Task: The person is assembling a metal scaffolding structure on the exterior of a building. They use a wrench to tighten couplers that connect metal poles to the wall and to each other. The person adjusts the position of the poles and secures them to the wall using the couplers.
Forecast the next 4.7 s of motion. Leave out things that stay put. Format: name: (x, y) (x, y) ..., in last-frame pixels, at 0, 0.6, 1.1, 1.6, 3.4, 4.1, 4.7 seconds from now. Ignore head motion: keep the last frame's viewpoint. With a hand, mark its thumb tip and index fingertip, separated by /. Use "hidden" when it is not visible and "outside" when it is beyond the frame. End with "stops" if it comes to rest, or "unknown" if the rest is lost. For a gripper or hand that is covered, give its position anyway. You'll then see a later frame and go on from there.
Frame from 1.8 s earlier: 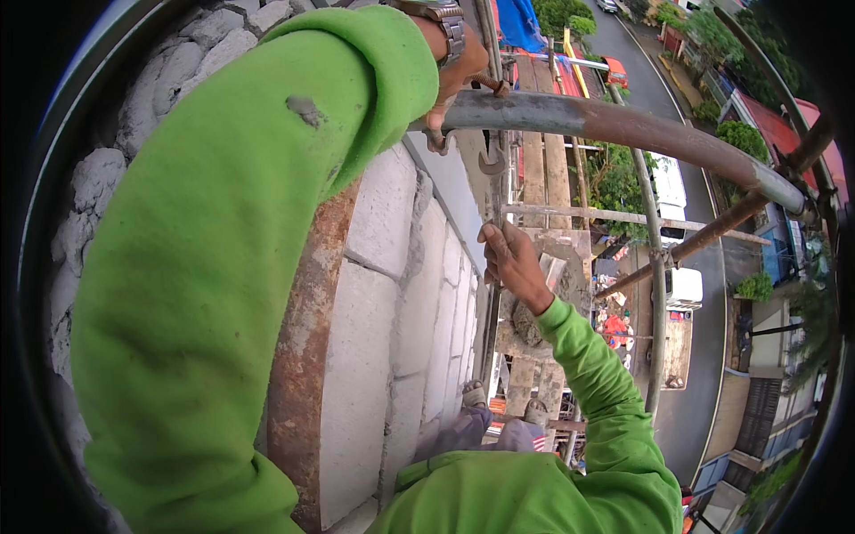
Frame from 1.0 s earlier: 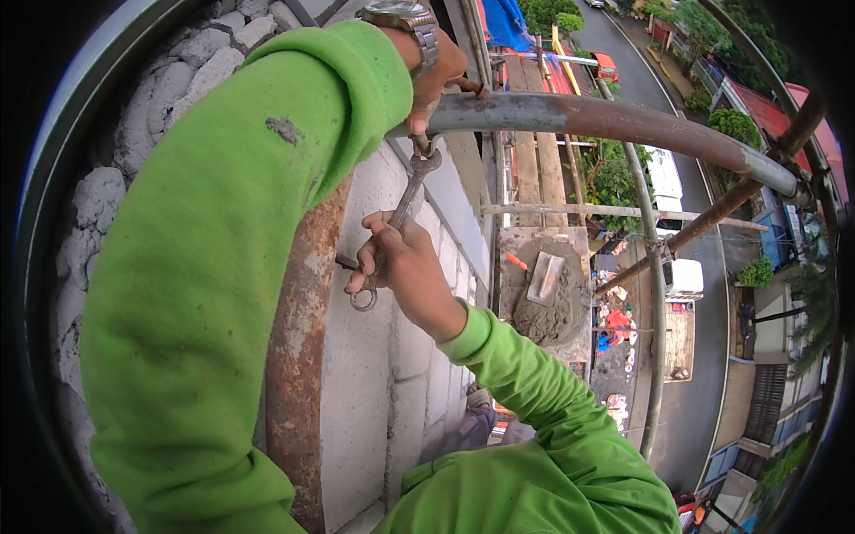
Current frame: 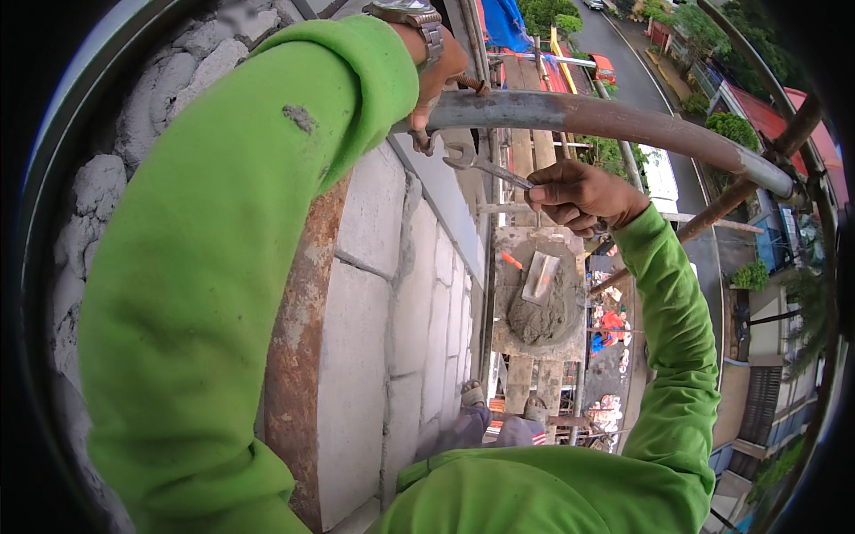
steel combination wrench: (526, 186) (405, 231) (379, 215) (421, 232) (406, 221) (490, 180) (440, 230)
left hand: (398, 128)/(426, 74) (396, 129)/(427, 77) (396, 127)/(426, 80) (397, 130)/(421, 81) (400, 118)/(472, 89) (415, 133)/(471, 91) (413, 132)/(460, 89)
right hand: (525, 191)/(532, 208) (392, 238)/(389, 236) (360, 217)/(361, 213) (413, 218)/(401, 224) (395, 206)/(385, 211) (481, 194)/(497, 204) (428, 229)/(422, 236)

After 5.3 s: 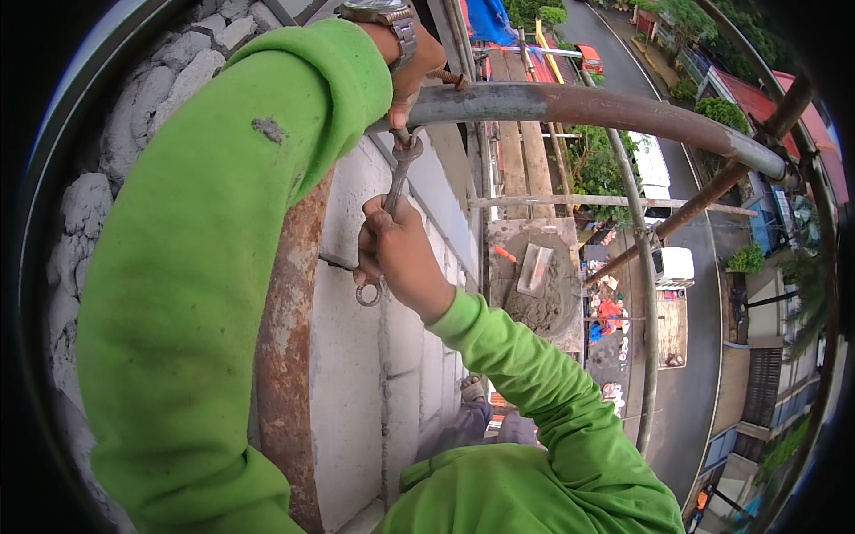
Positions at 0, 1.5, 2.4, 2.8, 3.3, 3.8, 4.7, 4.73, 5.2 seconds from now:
steel combination wrench: (387, 218) (470, 192) (413, 247) (394, 229) (387, 220) (456, 207) (462, 209) (465, 209) (428, 241)
left hand: (381, 123)/(416, 68) (385, 127)/(425, 66) (388, 129)/(425, 71) (386, 128)/(423, 71) (383, 123)/(418, 69) (390, 125)/(430, 67) (384, 130)/(438, 66) (382, 129)/(438, 66) (380, 127)/(430, 70)
right hand: (374, 213)/(370, 217) (478, 195)/(490, 214) (409, 254)/(402, 279) (382, 235)/(372, 252) (371, 223)/(364, 243) (448, 222)/(467, 232) (471, 214)/(476, 228) (477, 211)/(483, 226) (423, 255)/(421, 275)

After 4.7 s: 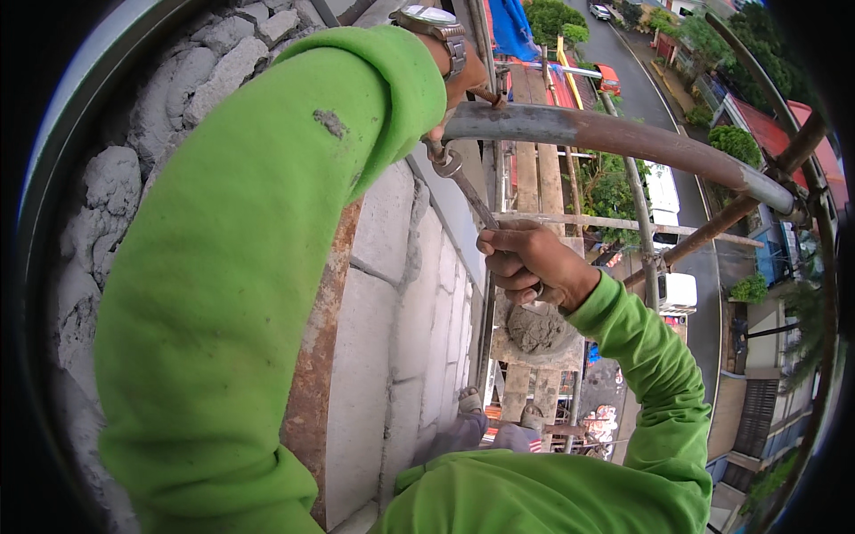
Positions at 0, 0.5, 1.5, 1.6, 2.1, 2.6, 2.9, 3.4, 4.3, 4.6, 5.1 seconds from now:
steel combination wrench: (489, 223) (449, 251) (402, 221) (405, 220) (462, 224) (471, 223) (484, 212) (524, 259) (627, 102) (625, 92) (621, 94)
long gray galvanized pole: hidden hidden hidden hidden hidden hidden hidden hidden (303, 113) (303, 113) (222, 283)
right hand: (500, 226)/(505, 241) (443, 264)/(440, 283) (403, 214)/(380, 243) (421, 216)/(392, 244) (467, 212)/(478, 253) (473, 216)/(475, 251) (477, 229)/(508, 238) (533, 266)/(548, 279) (652, 117)/(658, 120) (643, 106)/(652, 110) (636, 102)/(650, 107)

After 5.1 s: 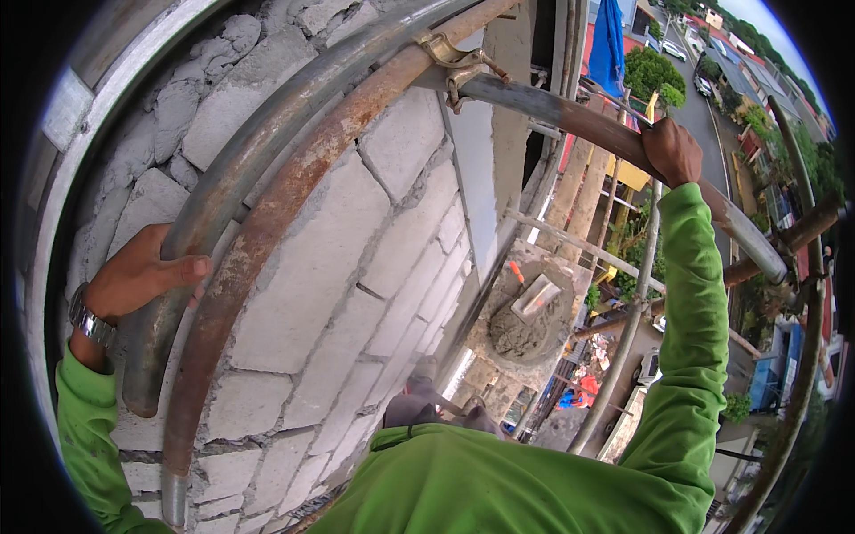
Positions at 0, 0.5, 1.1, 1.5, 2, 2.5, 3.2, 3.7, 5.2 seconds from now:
steel combination wrench: (633, 113) (632, 115) (631, 116) (630, 117) (628, 139) (637, 174) (533, 142) (524, 135) (323, 167)
long gray galvanized pole: (274, 123) (276, 81) (313, 64) (341, 71) (397, 43) (357, 132) (416, 110) (421, 108) (437, 90)
left hand: (207, 261)/(196, 237) (171, 295)/(193, 276) (179, 306)/(192, 299) (184, 323)/(189, 292) (220, 309)/(209, 266) (225, 327)/(211, 312) (236, 338)/(217, 304) (251, 338)/(226, 308) (228, 401)/(236, 376)
right hand: (643, 122)/(660, 134) (654, 121)/(661, 126) (647, 118)/(663, 134) (649, 135)/(662, 147) (625, 140)/(634, 147) (627, 163)/(639, 165) (534, 146)/(534, 123) (530, 150)/(547, 140) (333, 165)/(326, 144)

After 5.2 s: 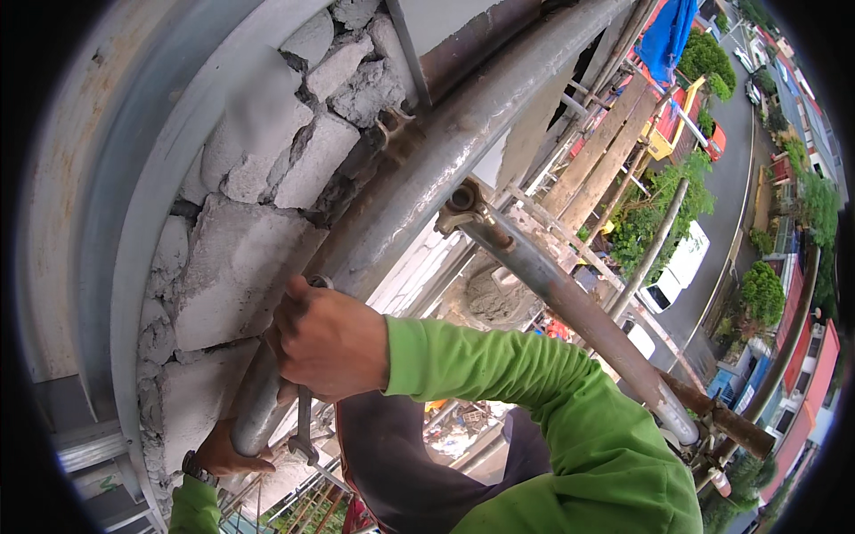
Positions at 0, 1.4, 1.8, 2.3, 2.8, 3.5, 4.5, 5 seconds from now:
steel combination wrench: (306, 387) (307, 265) (289, 290) (314, 328) (651, 281) (579, 331) hidden hidden
long gray galvanized pole: (434, 167) (469, 152) (456, 145) (438, 162) (342, 191) (235, 269) hidden hidden
left hand: (270, 474)/(262, 439) (276, 449)/(269, 423) (273, 437)/(258, 408) (269, 440)/(237, 417) (243, 418)/(215, 402) (227, 416)/(211, 403) unknown
right hand: (313, 377)/(301, 341) (294, 290)/(333, 269) (314, 262)/(340, 250) (298, 310)/(350, 273) (613, 246)/(605, 233) (558, 306)/(584, 297) (575, 302)/(597, 286) unknown

